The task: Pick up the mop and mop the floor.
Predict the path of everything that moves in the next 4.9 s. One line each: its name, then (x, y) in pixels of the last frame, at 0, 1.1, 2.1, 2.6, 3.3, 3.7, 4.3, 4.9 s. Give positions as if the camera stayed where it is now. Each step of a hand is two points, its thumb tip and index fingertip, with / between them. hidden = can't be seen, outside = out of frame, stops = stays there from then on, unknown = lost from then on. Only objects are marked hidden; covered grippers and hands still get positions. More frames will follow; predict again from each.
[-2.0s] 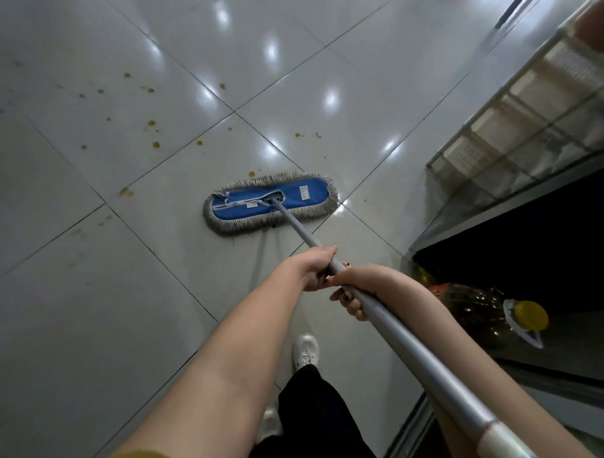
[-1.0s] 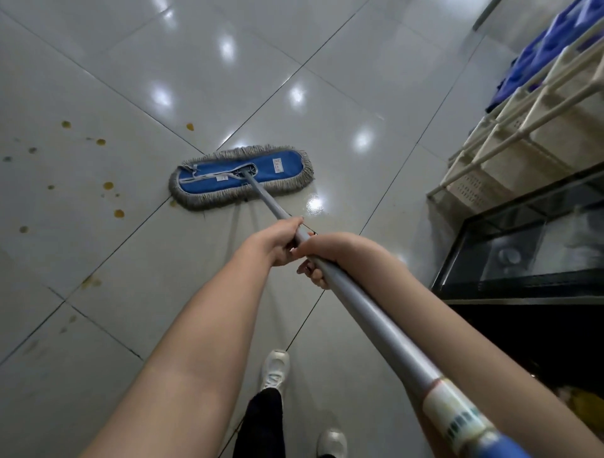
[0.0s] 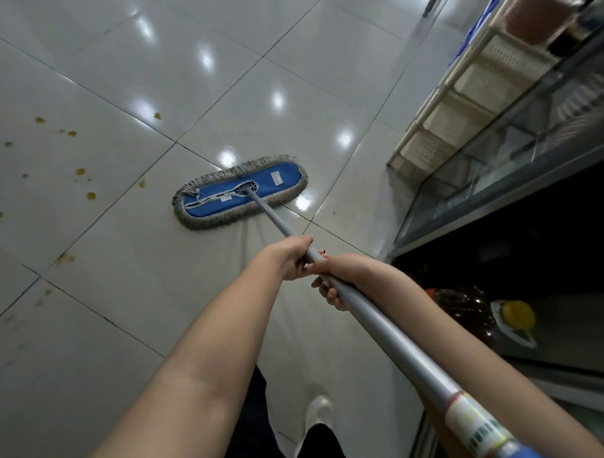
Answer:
blue flat mop with gray handle: (288, 232) (224, 156) (286, 330) outside outside outside outside outside
left hand: (313, 240)/(319, 254) (248, 168)/(250, 181) (309, 317)/(319, 335) outside outside outside outside outside
right hand: (306, 270)/(318, 284) (215, 179)/(229, 189) (321, 391)/(328, 392) outside outside outside outside outside

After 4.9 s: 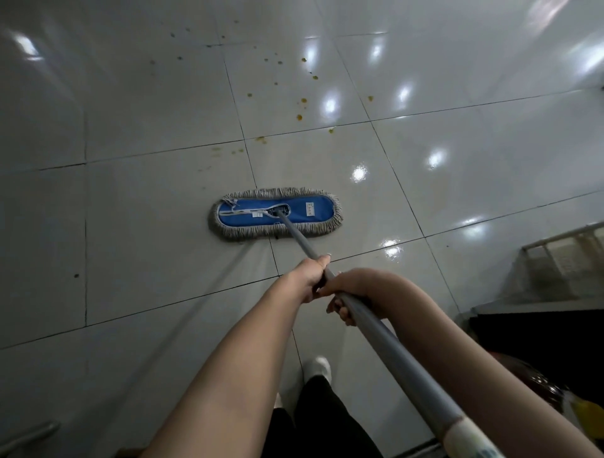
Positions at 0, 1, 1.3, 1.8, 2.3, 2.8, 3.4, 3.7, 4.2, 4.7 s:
blue flat mop with gray handle: (311, 252) (287, 117) (271, 92) (242, 57) (246, 105) (250, 189) (242, 153) (221, 108) (182, 51) (170, 10)
left hand: (328, 253)/(330, 268) (299, 127)/(303, 143) (283, 103)/(285, 117) (259, 75)/(259, 83) (264, 123)/(262, 130) (275, 202)/(271, 212) (261, 160)/(261, 173) (241, 120)/(240, 127) (203, 66)/(203, 74) (191, 27)/(192, 34)
right hand: (318, 296)/(329, 306) (289, 135)/(297, 141) (268, 104)/(276, 113) (235, 62)/(240, 72) (241, 126)/(250, 130) (255, 204)/(262, 232) (246, 162)/(249, 185) (224, 116)/(226, 134) (174, 56)/(180, 64) (161, 5)/(165, 14)

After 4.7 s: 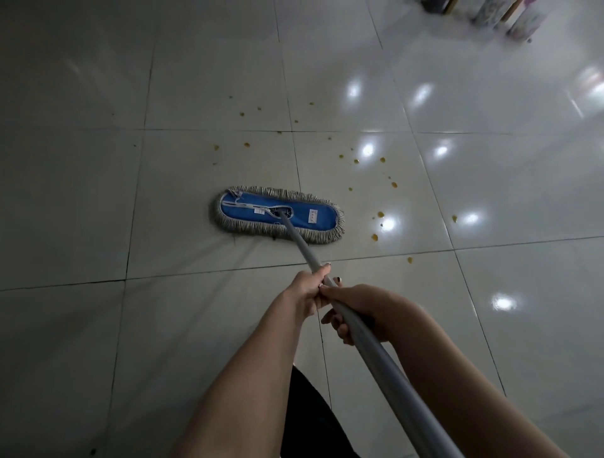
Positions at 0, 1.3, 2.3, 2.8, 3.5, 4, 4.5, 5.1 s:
blue flat mop with gray handle: (314, 263) (236, 23) (293, 110) (318, 125) (326, 49) (332, 27) (356, 53) (419, 121)
left hand: (330, 265)/(331, 277) (251, 37)/(250, 45) (306, 130)/(305, 134) (327, 142)/(327, 149) (335, 69)/(333, 75) (339, 49)/(337, 53) (364, 73)/(360, 79) (424, 135)/(425, 143)
right hand: (316, 289)/(326, 320) (231, 22)/(231, 37) (291, 125)/(294, 134) (317, 135)/(318, 151) (328, 51)/(327, 58) (333, 30)/(334, 33) (359, 59)/(364, 62) (430, 133)/(438, 141)

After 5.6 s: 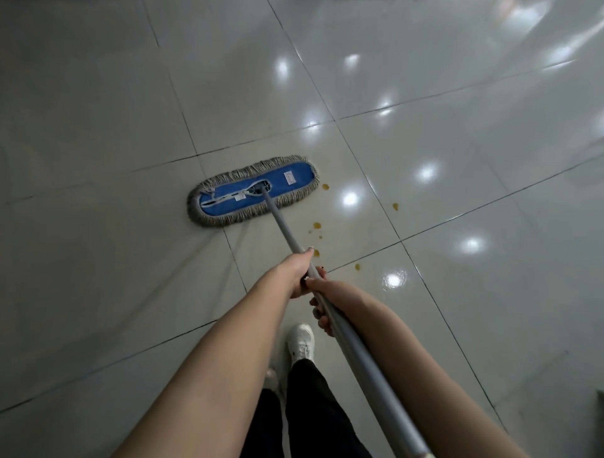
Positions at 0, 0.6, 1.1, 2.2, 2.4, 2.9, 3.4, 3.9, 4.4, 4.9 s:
blue flat mop with gray handle: (295, 246) (392, 399) outside (432, 341) (408, 268) (385, 188) (411, 211) (522, 341) (583, 426) (559, 359)
left hand: (316, 247)/(316, 264) (400, 385)/(405, 412) outside (439, 340)/(443, 362) (416, 273)/(418, 289) (392, 197)/(392, 210) (417, 220)/(415, 232) (518, 342)/(527, 364) (574, 421)/(584, 448) (556, 361)/(558, 378)
right hand: (306, 282)/(315, 304) outside outside (453, 383)/(466, 422) (424, 299)/(433, 330) (396, 208)/(401, 228) (425, 236)/(432, 256) (551, 387)/(565, 419) outside (589, 402)/outside

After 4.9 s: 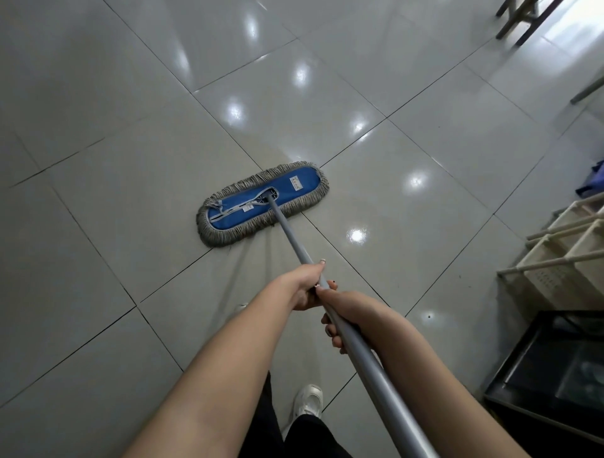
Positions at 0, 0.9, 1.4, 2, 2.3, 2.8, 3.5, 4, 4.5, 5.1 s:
blue flat mop with gray handle: (305, 258) (256, 149) (304, 230) (320, 406) outside outside outside (87, 390) outside outside
left hand: (325, 260)/(324, 276) (279, 161)/(277, 170) (324, 232)/(332, 246) (337, 382)/(356, 410) outside outside (257, 430)/(277, 441) (128, 358)/(147, 368) outside/(16, 256) outside
right hand: (315, 289)/(325, 322) (259, 187)/(266, 185) (329, 279)/(339, 277) outside outside outside outside (110, 443)/(140, 444) outside outside

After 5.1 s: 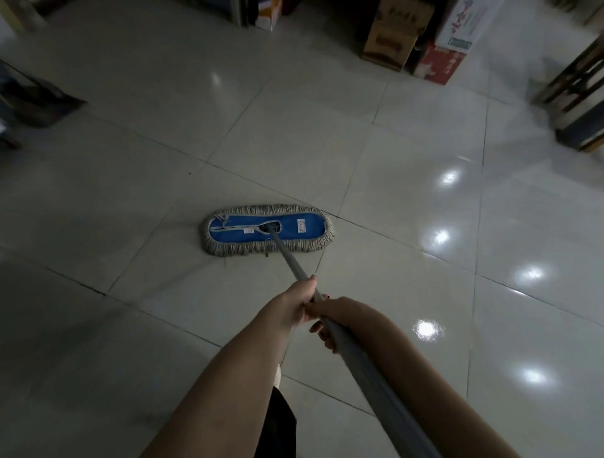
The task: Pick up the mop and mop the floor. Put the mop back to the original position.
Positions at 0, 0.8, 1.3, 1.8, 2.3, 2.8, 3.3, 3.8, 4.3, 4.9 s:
blue flat mop with gray handle: (301, 274) (328, 175) (336, 112) (334, 74) (332, 47) (318, 12) outside outside outside outside
left hand: (318, 275)/(322, 293) (328, 175)/(337, 178) (325, 114)/(342, 124) (329, 80)/(333, 94) (337, 64)/(327, 67) (325, 44)/(317, 53) outside/(297, 7) outside outside outside
right hand: (305, 309)/(317, 329) (326, 167)/(335, 167) (333, 98)/(341, 105) (332, 58)/(332, 69) (338, 18)/(326, 44) outside outside outside outside outside

